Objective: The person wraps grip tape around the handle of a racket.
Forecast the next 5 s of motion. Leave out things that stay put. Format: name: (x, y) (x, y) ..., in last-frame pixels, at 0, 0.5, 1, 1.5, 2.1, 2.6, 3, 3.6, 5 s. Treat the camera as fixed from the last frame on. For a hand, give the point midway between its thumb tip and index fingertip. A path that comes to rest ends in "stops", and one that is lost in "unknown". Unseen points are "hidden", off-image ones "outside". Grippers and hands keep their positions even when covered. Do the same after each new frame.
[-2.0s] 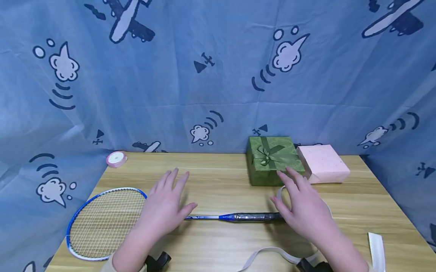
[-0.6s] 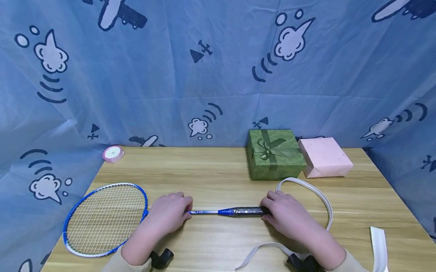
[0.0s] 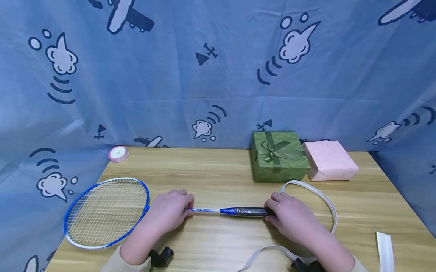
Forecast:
blue and white badminton racket: (188, 209) (188, 201) (188, 189) (187, 176) (179, 176) (180, 172) (169, 174) (171, 176) (163, 173)
long white grip tape: (334, 212) (334, 212) (334, 212) (334, 212) (334, 212) (334, 212) (334, 212) (334, 212) (316, 204)
left hand: (199, 212) (199, 206) (200, 192) (200, 180) (193, 180) (203, 174) (238, 178) (248, 180) (241, 176)
right hand: (273, 214) (275, 207) (275, 192) (284, 178) (284, 177) (292, 175) (291, 175) (283, 180) (239, 212)

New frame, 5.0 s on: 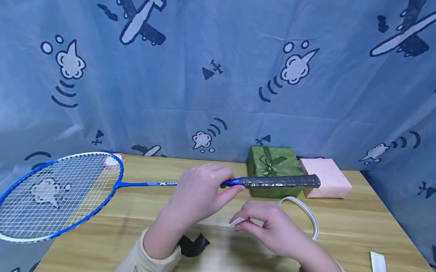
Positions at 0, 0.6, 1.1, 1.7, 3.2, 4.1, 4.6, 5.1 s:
long white grip tape: (313, 218) (310, 223) (308, 224) (308, 226) (309, 226) (308, 230) stops
left hand: (243, 188) (248, 189) (254, 185) (250, 186) (249, 187) (247, 189) (251, 187) (250, 192)
right hand: (240, 225) (257, 194) (261, 182) (257, 188) (254, 183) (251, 191) (253, 194) (254, 193)

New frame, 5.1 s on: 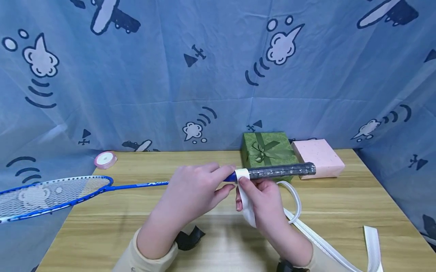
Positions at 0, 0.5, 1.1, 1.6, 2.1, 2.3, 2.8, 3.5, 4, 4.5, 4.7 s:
blue and white badminton racket: (159, 184) (159, 185) (156, 188) (156, 190) (158, 191) (158, 191) (159, 192) (158, 194) (159, 189) (161, 188) (162, 186)
left hand: (239, 180) (236, 174) (234, 180) (230, 181) (234, 187) (233, 186) (235, 191) (240, 183) (243, 172) (246, 181) (248, 182)
right hand: (245, 180) (242, 187) (239, 186) (238, 186) (241, 177) (238, 176) (238, 179) (243, 186) (244, 188) (241, 189) (243, 181)

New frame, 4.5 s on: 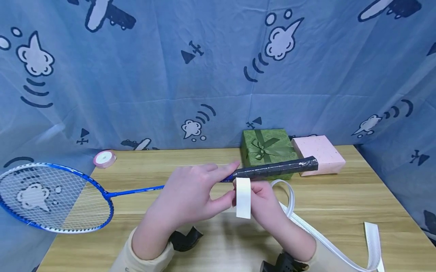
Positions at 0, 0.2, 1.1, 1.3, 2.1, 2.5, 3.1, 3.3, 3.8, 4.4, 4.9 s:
left hand: (245, 179) (246, 181) (237, 170) (244, 174) (242, 178) (239, 176) (244, 174) (241, 172) (238, 169) (237, 168) (238, 171)
right hand: (240, 187) (241, 179) (240, 182) (244, 179) (244, 176) (246, 176) (246, 176) (248, 180) (242, 190) (237, 187) (239, 183)

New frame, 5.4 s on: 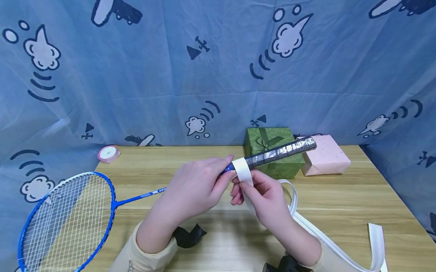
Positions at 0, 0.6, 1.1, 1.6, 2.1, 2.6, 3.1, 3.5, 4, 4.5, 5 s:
left hand: (242, 166) (243, 168) (242, 168) (243, 169) (242, 171) (242, 169) (243, 172) (241, 177) (241, 179) (247, 172) (241, 168)
right hand: (245, 182) (244, 183) (244, 183) (244, 186) (244, 185) (245, 186) (245, 186) (245, 185) (244, 177) (251, 176) (249, 183)

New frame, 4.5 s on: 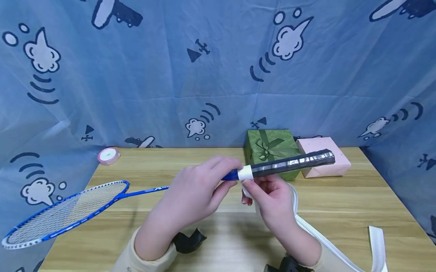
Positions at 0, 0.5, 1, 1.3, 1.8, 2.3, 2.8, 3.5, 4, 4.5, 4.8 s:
blue and white badminton racket: (166, 188) (161, 186) (157, 187) (155, 189) (155, 193) (182, 171) (170, 167) (171, 164) (173, 166) (170, 164) (172, 168)
long white grip tape: (296, 209) (294, 209) (295, 208) (291, 207) (289, 208) (267, 211) (265, 206) (266, 206) (267, 209) (266, 201) (267, 202)
left hand: (247, 175) (241, 172) (239, 174) (238, 175) (237, 183) (211, 171) (185, 165) (165, 159) (174, 162) (172, 164) (174, 166)
right hand: (252, 179) (249, 187) (248, 184) (248, 185) (244, 180) (270, 173) (261, 176) (266, 175) (267, 175) (265, 178) (265, 178)

